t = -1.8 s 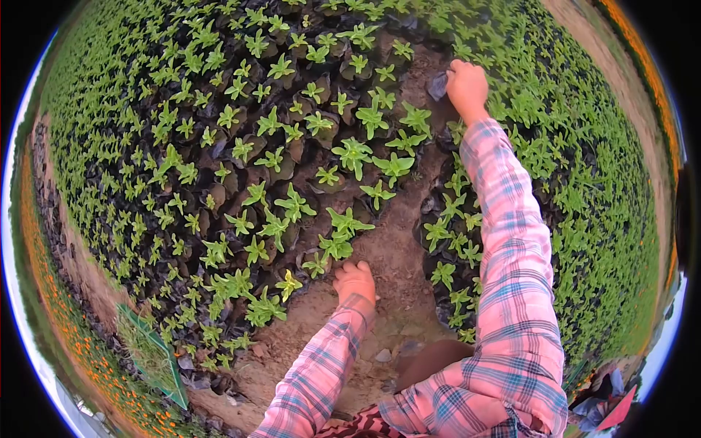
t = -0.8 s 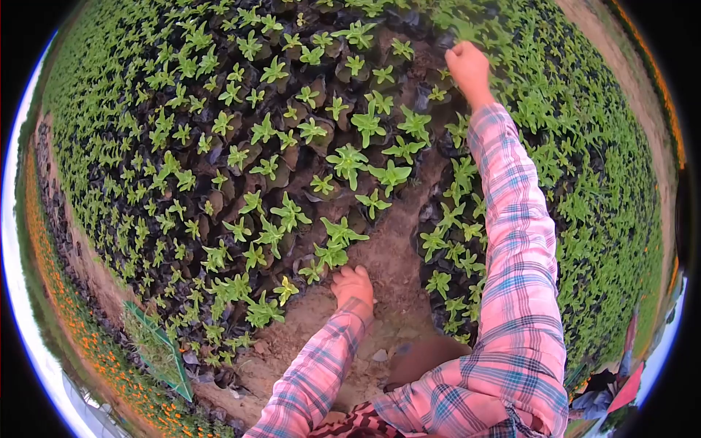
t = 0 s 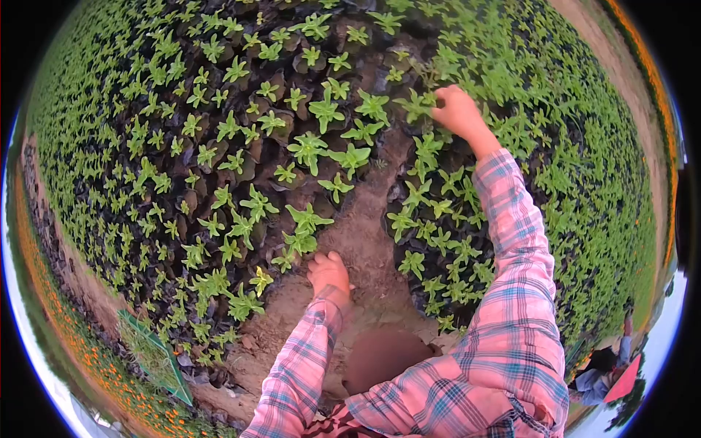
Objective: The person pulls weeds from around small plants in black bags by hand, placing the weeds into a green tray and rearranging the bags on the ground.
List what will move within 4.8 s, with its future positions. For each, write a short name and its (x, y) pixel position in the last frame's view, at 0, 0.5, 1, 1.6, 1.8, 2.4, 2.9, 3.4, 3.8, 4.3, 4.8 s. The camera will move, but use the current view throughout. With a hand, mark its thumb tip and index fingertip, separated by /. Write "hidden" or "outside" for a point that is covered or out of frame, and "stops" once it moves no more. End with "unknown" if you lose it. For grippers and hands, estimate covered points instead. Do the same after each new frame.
leafy seedling in black bag: (416, 107) (426, 114) (418, 111) (383, 159) (303, 252) (221, 384) (215, 381) (224, 384) stops
small seedling in black bag: (434, 85) (447, 84) (437, 87) (415, 105) (366, 182) (227, 356) (234, 356) (236, 359) (250, 365) (250, 372) (257, 367)
pale-leaved weed sprig: hidden hidden hidden hidden hidden (223, 353) (233, 357) (231, 355) (234, 350) (245, 364) (258, 362)
left hand: (348, 284)/(329, 260) (347, 286)/(329, 261) (324, 324)/(315, 310) (270, 381)/(268, 376) (267, 379)/(266, 371) (252, 371)/(254, 369) (259, 353)/(244, 345) (264, 388)/(254, 385) (253, 370)/(248, 370) (254, 377)/(254, 370) (250, 369)/(250, 360)
right hand: (435, 107)/(438, 96) (442, 111)/(441, 104) (432, 111)/(438, 100) (425, 128)/(432, 122) (375, 213)/(392, 206) (238, 370)/(247, 362) (240, 358)/(248, 355) (239, 368)/(247, 363) (246, 366)/(253, 360) (253, 382)/(258, 372) (262, 402)/(261, 402)

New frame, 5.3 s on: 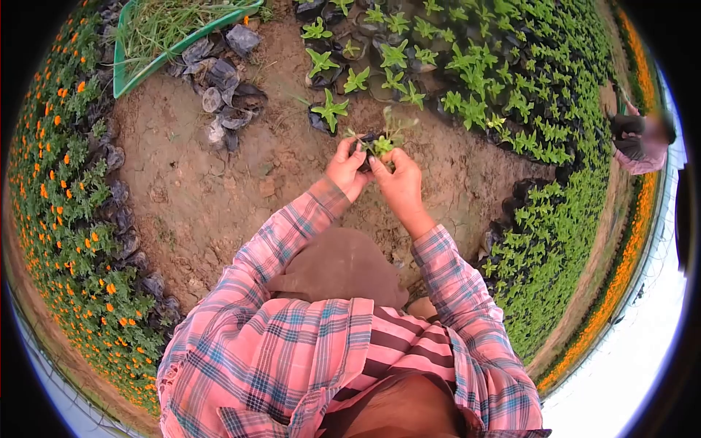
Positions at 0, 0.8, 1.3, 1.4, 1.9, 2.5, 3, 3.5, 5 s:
small seedling in black bag: (372, 151) (388, 159) (376, 149) (377, 147) (379, 141) (386, 145) (384, 149) (365, 143) (370, 157)
pale-leaved weed sprig: (394, 127) (354, 194) (315, 219) (373, 164) (405, 131) (412, 143) (389, 200) (393, 228) (391, 141)
left hand: (362, 149)/(363, 137) (378, 149)/(392, 155) (358, 134)/(365, 135) (363, 135)/(369, 133) (371, 136)/(370, 128) (377, 143)/(376, 132) (371, 140)/(377, 137) (358, 135)/(364, 132) (357, 145)/(365, 144)
right hand: (372, 162)/(385, 162) (378, 187)/(385, 185) (350, 199)/(354, 195) (379, 170)/(385, 170) (377, 157)/(389, 165) (382, 159)/(378, 174) (384, 164)/(387, 182) (385, 178)/(388, 200) (365, 179)/(371, 169)

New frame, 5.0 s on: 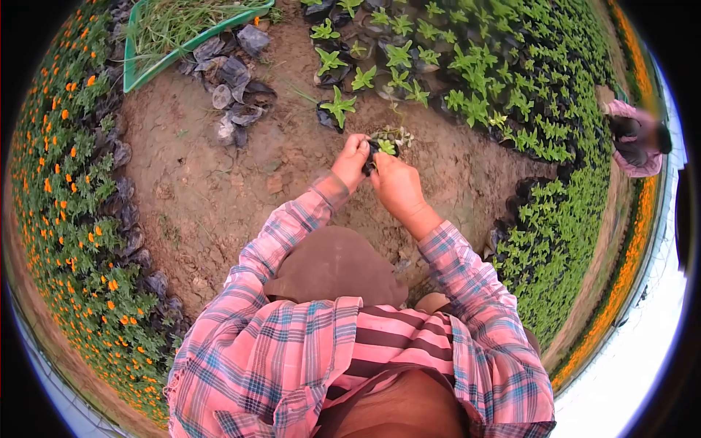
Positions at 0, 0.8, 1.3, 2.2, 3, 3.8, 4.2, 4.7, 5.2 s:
green tray of weeds: (188, 28) (188, 28) (188, 28) (188, 28) (188, 28) (190, 15) (193, 77) (202, 186) (211, 202)
small seedling in black bag: (378, 152) (379, 157) (388, 153) (367, 128) (371, 113) stops
pale-leaved weed sprig: (396, 137) (396, 137) (396, 137) (397, 124) outside hidden hidden hidden hidden
seedling in black bag: hidden hidden hidden hidden hidden (528, 212) (531, 191) (529, 190) (442, 120)
left hand: (364, 141)/(372, 140) (361, 146)/(360, 143) (368, 140)/(374, 138) (373, 132)/(372, 136) (311, 131)/(317, 134) (181, 53)/(180, 49) (175, 157)/(174, 154) (242, 267)/(239, 264) (259, 276)/(254, 272)
right hand: (373, 173)/(379, 162) (369, 173)/(377, 174) (383, 167)/(387, 174) (399, 133)/(412, 130) outside (529, 228)/(528, 226) (513, 196)/(524, 197) (518, 189)/(520, 193) (434, 138)/(430, 132)

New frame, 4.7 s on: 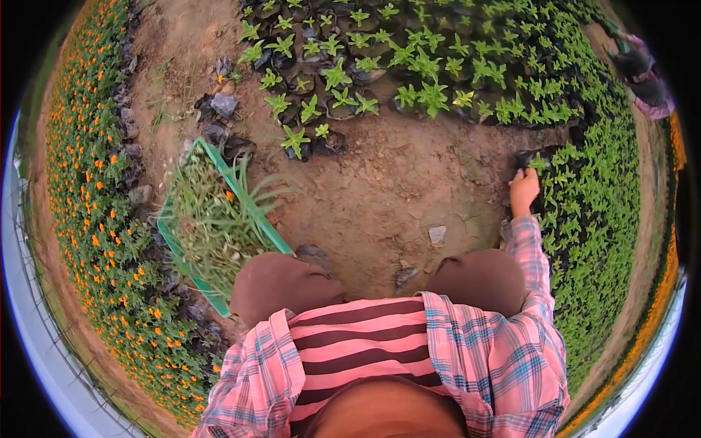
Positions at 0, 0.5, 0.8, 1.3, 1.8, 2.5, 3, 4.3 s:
green tray of weeds: (219, 228) (230, 240) (236, 235) stops
seedling in black bag: (531, 164) (392, 121) (394, 129) (380, 130) stops
seedling in black bag: hidden hidden hidden hidden (513, 222) (408, 137) stops
left hand: (262, 291)/(259, 289) (278, 298)/(273, 295) (260, 286)/(258, 282) (182, 213)/(182, 214) (158, 220)/(163, 217) (159, 199)/(165, 196) (167, 171)/(170, 169) (391, 157)/(388, 151)
right hand: (519, 167)/(523, 170) (388, 142)/(383, 137) (404, 147)/(398, 134) (480, 202)/(482, 190) (460, 164)/(456, 156) (473, 205)/(475, 199) (535, 196)/(543, 188) (544, 171)/(552, 167)

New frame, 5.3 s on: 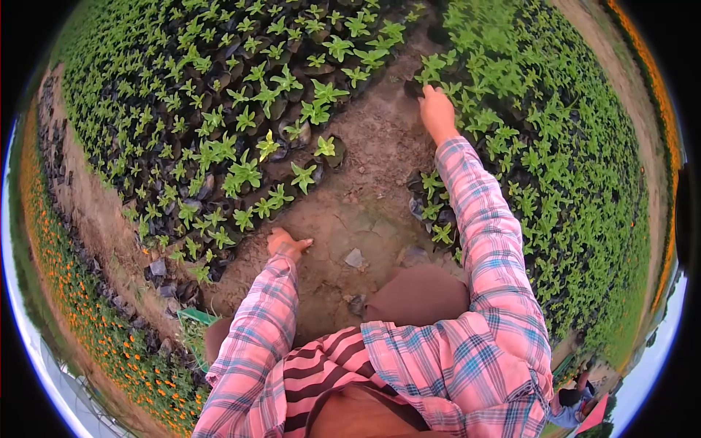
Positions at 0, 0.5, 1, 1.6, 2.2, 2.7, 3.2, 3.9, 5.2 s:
seedling in black bag: (423, 83) (371, 111) stops
black bag without a plant: hidden hidden hidden (87, 220) (108, 237) stops
leafy seedling in black bag: hidden (434, 67) (434, 67) (434, 67) (432, 67) (388, 88) stops
leafy seedling in black bag: hidden hidden hidden hidden hidden hidden (459, 41) (409, 54) (409, 54)
seedling in black bag: hidden hidden hidden hidden hidden hidden (445, 25) (446, 28) (423, 42)
right hand: (422, 100)/(425, 94) (376, 134)/(374, 128) (442, 85)/(446, 82) (275, 127)/(265, 119) (437, 76)/(443, 72) (403, 89)/(407, 86) (444, 51)/(450, 46) (448, 40)/(452, 33) (461, 18)/(462, 16)

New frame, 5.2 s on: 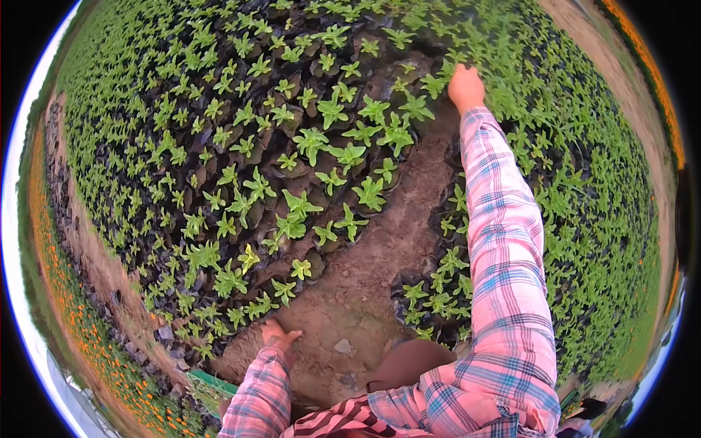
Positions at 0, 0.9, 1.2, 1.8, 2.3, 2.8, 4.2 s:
green tray of weeds: (211, 392) (211, 392) (211, 392) (227, 420) (229, 406) (239, 398) (239, 398)
bunch of seedlings in black bags: (451, 73) (450, 88) (327, 298) (236, 368) (249, 367) (244, 349) (244, 349)
left hand: (301, 334)/(269, 319) (299, 332)/(273, 317) (285, 358)/(279, 349) (267, 391)/(267, 389) (270, 393)/(265, 387) (235, 373)/(233, 370) (289, 364)/(284, 361)
right hand: (459, 75)/(460, 71) (467, 95)/(462, 77) (347, 292)/(326, 290) (244, 368)/(234, 366) (253, 364)/(245, 362) (274, 371)/(265, 366) (403, 323)/(407, 321)

